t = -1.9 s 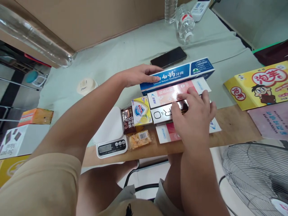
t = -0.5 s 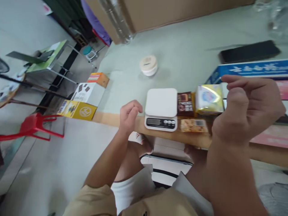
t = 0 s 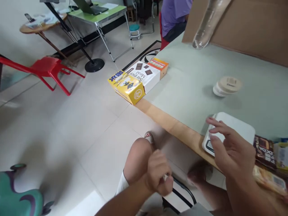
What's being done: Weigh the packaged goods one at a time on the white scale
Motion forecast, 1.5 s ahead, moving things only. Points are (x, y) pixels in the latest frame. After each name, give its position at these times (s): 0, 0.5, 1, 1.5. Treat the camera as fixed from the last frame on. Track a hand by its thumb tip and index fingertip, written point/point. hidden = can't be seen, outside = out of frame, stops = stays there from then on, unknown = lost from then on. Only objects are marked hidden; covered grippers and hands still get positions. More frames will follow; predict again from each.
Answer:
yellow COME ON water box: (127, 87) (126, 86) (114, 88) (258, 119)
left hand: (174, 174)/(169, 175) (114, 97)/(115, 91) (107, 100)/(106, 89) unknown
right hand: (208, 134)/(207, 132) (134, 92)/(131, 82) (121, 104)/(116, 94) (250, 158)/(273, 144)

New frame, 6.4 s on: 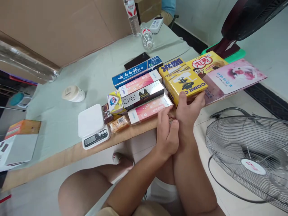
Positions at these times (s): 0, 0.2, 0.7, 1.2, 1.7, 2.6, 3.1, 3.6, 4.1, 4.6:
white Super Meal box: (18, 150) (18, 150) (18, 150) (18, 150) (18, 150) (15, 161) (19, 129) (73, 124) (72, 124) (25, 128)
left hand: (175, 119)/(173, 105) (180, 113)/(177, 98) (165, 119)/(165, 125) (73, 140)/(66, 159) (6, 165)/(15, 171) (0, 184)/outside unknown

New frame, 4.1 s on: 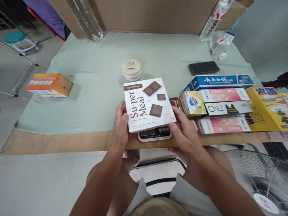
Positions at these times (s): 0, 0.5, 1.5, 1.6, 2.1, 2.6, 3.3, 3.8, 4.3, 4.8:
white Super Meal box: (149, 104) (158, 95) (272, 52) (260, 56) (252, 71) (258, 74) (262, 77) stops
orange wrapped pack: (50, 85) (50, 85) (50, 85) (50, 85) (50, 85) (50, 85) (50, 85) (50, 85) (52, 91) (67, 105)
right hand: (168, 122)/(167, 106) (182, 130)/(189, 94) outside outside (283, 105)/(284, 97) (281, 104)/(280, 98) outside (82, 116)/(95, 121) (61, 101)/(46, 83) (75, 116)/(64, 100)

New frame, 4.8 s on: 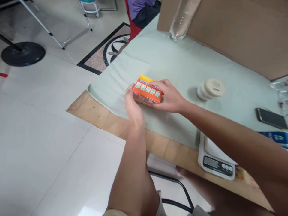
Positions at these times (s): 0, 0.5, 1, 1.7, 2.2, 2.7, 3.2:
orange wrapped pack: (148, 91) (257, 140) (264, 147) (256, 144) outside outside outside
left hand: (126, 88)/(134, 84) (242, 143)/(230, 134) (240, 157)/(238, 125) (219, 152)/(218, 116) (238, 160)/(247, 122) outside outside
right hand: (148, 105)/(145, 85) (242, 154)/(263, 141) (246, 160)/(258, 144) (250, 162)/(260, 143) (266, 166)/(281, 149) outside outside

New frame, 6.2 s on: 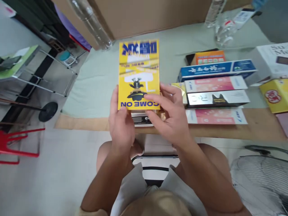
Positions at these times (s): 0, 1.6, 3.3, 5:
yellow COME ON water box: (139, 75) (84, 104) (52, 118) (55, 114)
left hand: (128, 104)/(123, 87) (40, 127)/(49, 120) (20, 143)/(21, 143) unknown
right hand: (151, 110)/(145, 99) (57, 114)/(68, 105) unknown

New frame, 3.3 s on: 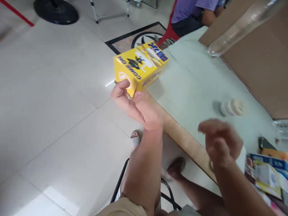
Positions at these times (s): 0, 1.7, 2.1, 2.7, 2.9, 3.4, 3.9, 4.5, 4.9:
pink illustrated box: hidden hidden outside (266, 157) (271, 157) (276, 120) (173, 91) (162, 88) (161, 86)

